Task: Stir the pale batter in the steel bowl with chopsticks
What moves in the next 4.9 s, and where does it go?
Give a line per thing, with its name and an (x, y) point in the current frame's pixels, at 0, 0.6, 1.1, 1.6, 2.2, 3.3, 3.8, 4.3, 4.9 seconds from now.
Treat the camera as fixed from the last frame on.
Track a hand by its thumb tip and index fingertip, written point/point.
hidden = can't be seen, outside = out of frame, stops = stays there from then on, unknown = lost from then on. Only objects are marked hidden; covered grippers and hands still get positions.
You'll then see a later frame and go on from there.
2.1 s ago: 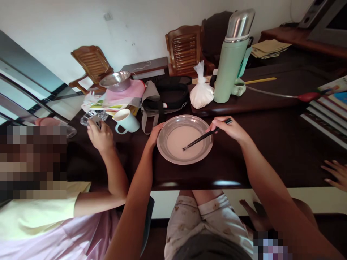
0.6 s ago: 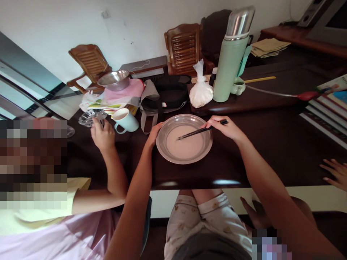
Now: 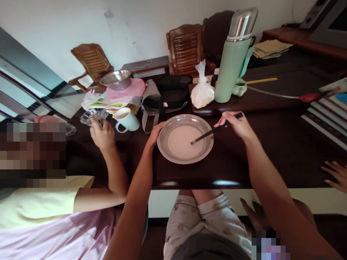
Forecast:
pair of black chopsticks: (216, 129) (205, 129) (216, 129) (208, 134) (209, 127) (207, 135) (202, 131) (212, 127) (204, 133)
right hand: (219, 115)/(217, 126) (214, 120)/(212, 128) (218, 116)/(216, 126) (214, 119)/(213, 129) (215, 117)/(214, 126) (214, 120)/(213, 130) (212, 121)/(210, 129) (217, 116)/(215, 125) (211, 121)/(211, 129)

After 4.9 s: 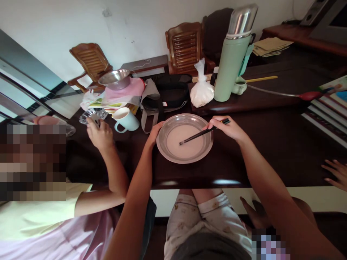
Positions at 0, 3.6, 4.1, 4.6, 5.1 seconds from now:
pair of black chopsticks: (204, 132) (205, 129) (214, 127) (212, 133) (204, 129)
right hand: (212, 120)/(211, 129) (213, 119)/(212, 128) (218, 115)/(216, 125) (216, 117)/(215, 128) (213, 120)/(212, 128)

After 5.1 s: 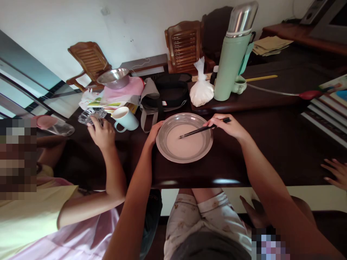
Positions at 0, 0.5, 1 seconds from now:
pair of black chopsticks: (204, 129) (215, 125) (216, 128)
left hand: (89, 123)/(90, 110) (89, 124)/(103, 107) (88, 123)/(92, 107)
right hand: (213, 119)/(212, 127) (218, 114)/(217, 123) (219, 113)/(218, 124)

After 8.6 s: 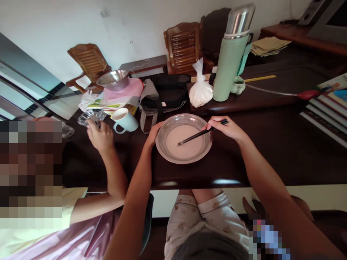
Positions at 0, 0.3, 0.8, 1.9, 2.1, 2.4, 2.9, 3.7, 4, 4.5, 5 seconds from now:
pair of black chopsticks: (203, 133) (206, 134) (202, 131) (210, 132) (207, 128) (204, 133) (206, 129) (204, 129) (205, 134) (205, 129) (212, 127)
left hand: (90, 126)/(95, 111) (85, 128)/(86, 113) (89, 126)/(91, 110) (88, 128)/(84, 111) (87, 127)/(84, 116) (89, 127)/(85, 118) (89, 127)/(85, 118) (84, 127)/(83, 117) (83, 126)/(85, 123) (87, 126)/(93, 112) (87, 127)/(93, 112)
right hand: (211, 121)/(211, 129) (212, 120)/(212, 130) (211, 121)/(210, 129) (214, 118)/(214, 128) (214, 117)/(213, 126) (212, 120)/(211, 129) (213, 119)/(212, 127) (213, 119)/(211, 128) (212, 121)/(212, 130) (213, 119)/(212, 127) (216, 116)/(215, 125)

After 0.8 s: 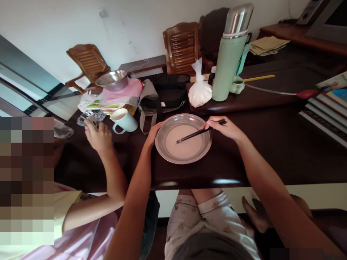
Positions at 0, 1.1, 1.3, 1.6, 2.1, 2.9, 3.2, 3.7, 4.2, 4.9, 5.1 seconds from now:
pair of black chopsticks: (201, 131) (209, 132) (206, 128) (203, 133) (204, 129) (203, 129) (204, 134) (204, 129) (211, 126) (203, 131) (211, 128)
left hand: (87, 127)/(89, 111) (87, 129)/(83, 112) (86, 128)/(82, 117) (88, 127)/(83, 119) (87, 128)/(83, 119) (83, 128)/(82, 118) (82, 126)/(83, 124) (85, 127)/(91, 113) (86, 128)/(91, 112) (87, 128)/(91, 113) (87, 128)/(91, 115)
right hand: (210, 121)/(209, 129) (213, 118)/(213, 128) (213, 117)/(212, 126) (211, 120)/(210, 129) (212, 119)/(211, 127) (211, 119)/(210, 127) (211, 121)/(211, 130) (212, 119)/(211, 127) (215, 115)/(214, 125) (211, 119)/(210, 127) (215, 116)/(214, 126)

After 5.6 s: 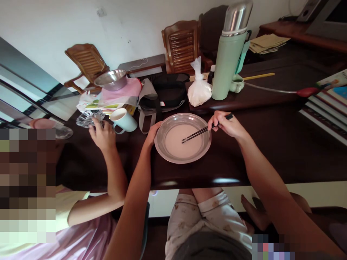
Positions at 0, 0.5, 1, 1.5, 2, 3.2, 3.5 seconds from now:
pair of black chopsticks: (207, 129) (200, 130) (202, 126) (209, 123) (213, 125) (211, 127) (213, 124)
left hand: (92, 125)/(99, 115) (85, 127)/(95, 119) (88, 128)/(89, 115) (82, 127)/(89, 115) (85, 126)/(100, 118) (82, 128)/(86, 114) (83, 127)/(90, 114)
right hand: (216, 116)/(216, 125) (204, 131)/(208, 124) (211, 115)/(207, 120) (213, 112)/(211, 119) stops

